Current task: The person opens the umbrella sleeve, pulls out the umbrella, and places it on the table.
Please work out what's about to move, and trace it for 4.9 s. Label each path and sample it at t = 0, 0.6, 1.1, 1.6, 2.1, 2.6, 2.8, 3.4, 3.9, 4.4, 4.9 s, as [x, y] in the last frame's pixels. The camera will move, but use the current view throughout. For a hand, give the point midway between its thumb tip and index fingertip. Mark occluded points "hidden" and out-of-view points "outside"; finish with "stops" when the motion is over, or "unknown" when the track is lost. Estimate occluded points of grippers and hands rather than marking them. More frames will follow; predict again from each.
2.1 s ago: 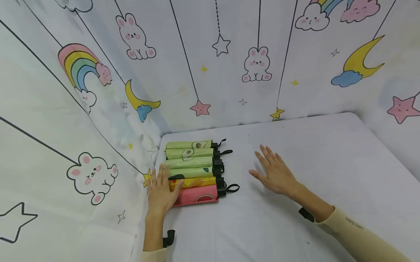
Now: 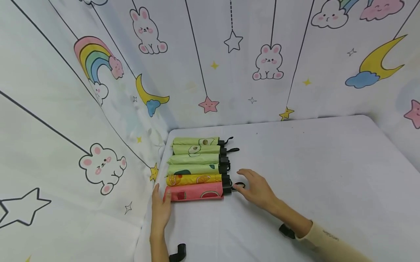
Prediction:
left hand: [163, 188] [159, 192] [160, 195] [160, 195] [161, 195] [161, 194] [160, 195] stops
right hand: [237, 181] [231, 185] [226, 189] [229, 193] [227, 195] [224, 192] [223, 190] [223, 189] [226, 189] [228, 189] [231, 190]

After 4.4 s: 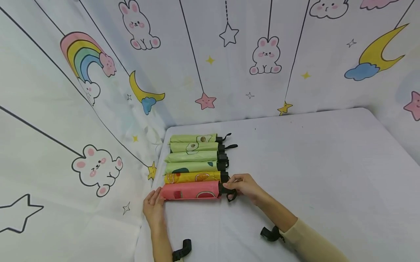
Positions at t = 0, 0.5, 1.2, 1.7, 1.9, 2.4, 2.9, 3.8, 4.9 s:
black and pink folded umbrella: [225, 189] [226, 189] [227, 189] [229, 189] [230, 189] [231, 189] [234, 189] [237, 189] [242, 188]
right hand: [227, 187] [230, 188] [234, 189] [239, 189] [240, 188] [243, 187] [248, 187] [254, 187] [264, 187]

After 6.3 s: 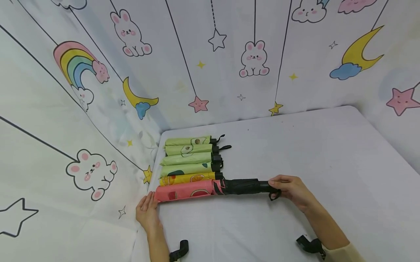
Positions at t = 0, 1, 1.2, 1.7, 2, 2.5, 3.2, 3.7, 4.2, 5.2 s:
black and pink folded umbrella: [243, 186] [250, 188] [251, 188] [256, 189] [256, 191] [256, 192] [255, 190] [249, 190] stops
left hand: [149, 198] [148, 198] [148, 198] [149, 199] [150, 198] [149, 198] [145, 191] [149, 185] [151, 181] [155, 180]
right hand: [271, 185] [281, 186] [285, 186] [289, 188] [290, 189] [288, 189] [277, 181] [264, 170] [248, 170] [228, 171]

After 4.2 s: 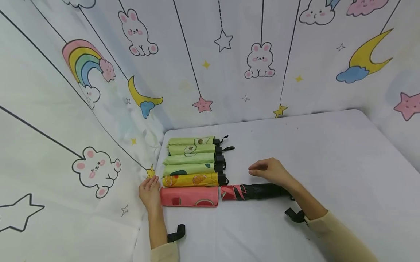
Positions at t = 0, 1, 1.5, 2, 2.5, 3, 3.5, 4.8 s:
right hand: [251, 172] [231, 172] [225, 175] [223, 178] [224, 178] [222, 177] [219, 175] [224, 174]

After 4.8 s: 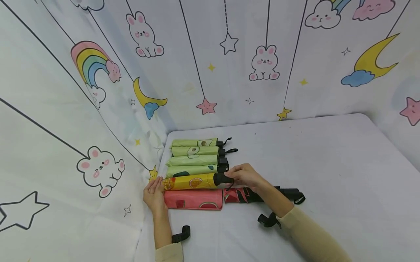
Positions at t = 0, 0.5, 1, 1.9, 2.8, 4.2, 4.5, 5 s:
black and yellow folded umbrella: [222, 178] [224, 179] [225, 178] [228, 178] [233, 178] [237, 177] [238, 177] [240, 177]
right hand: [227, 176] [231, 177] [233, 176] [240, 175] [246, 176] [256, 174] [258, 174] [262, 174]

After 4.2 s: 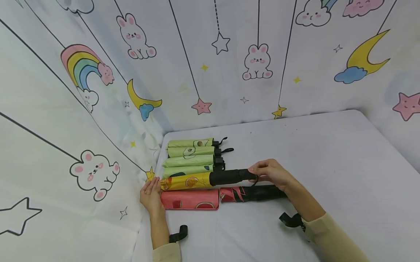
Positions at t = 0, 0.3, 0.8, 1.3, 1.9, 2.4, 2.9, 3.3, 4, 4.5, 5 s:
black and yellow folded umbrella: [232, 176] [233, 176] [235, 176] [239, 175] [244, 175] [250, 175] [255, 176] [255, 179] stops
right hand: [251, 173] [253, 172] [257, 173] [264, 172] [274, 172] [282, 172] [288, 173] [287, 174] [284, 180] [273, 177] [242, 176]

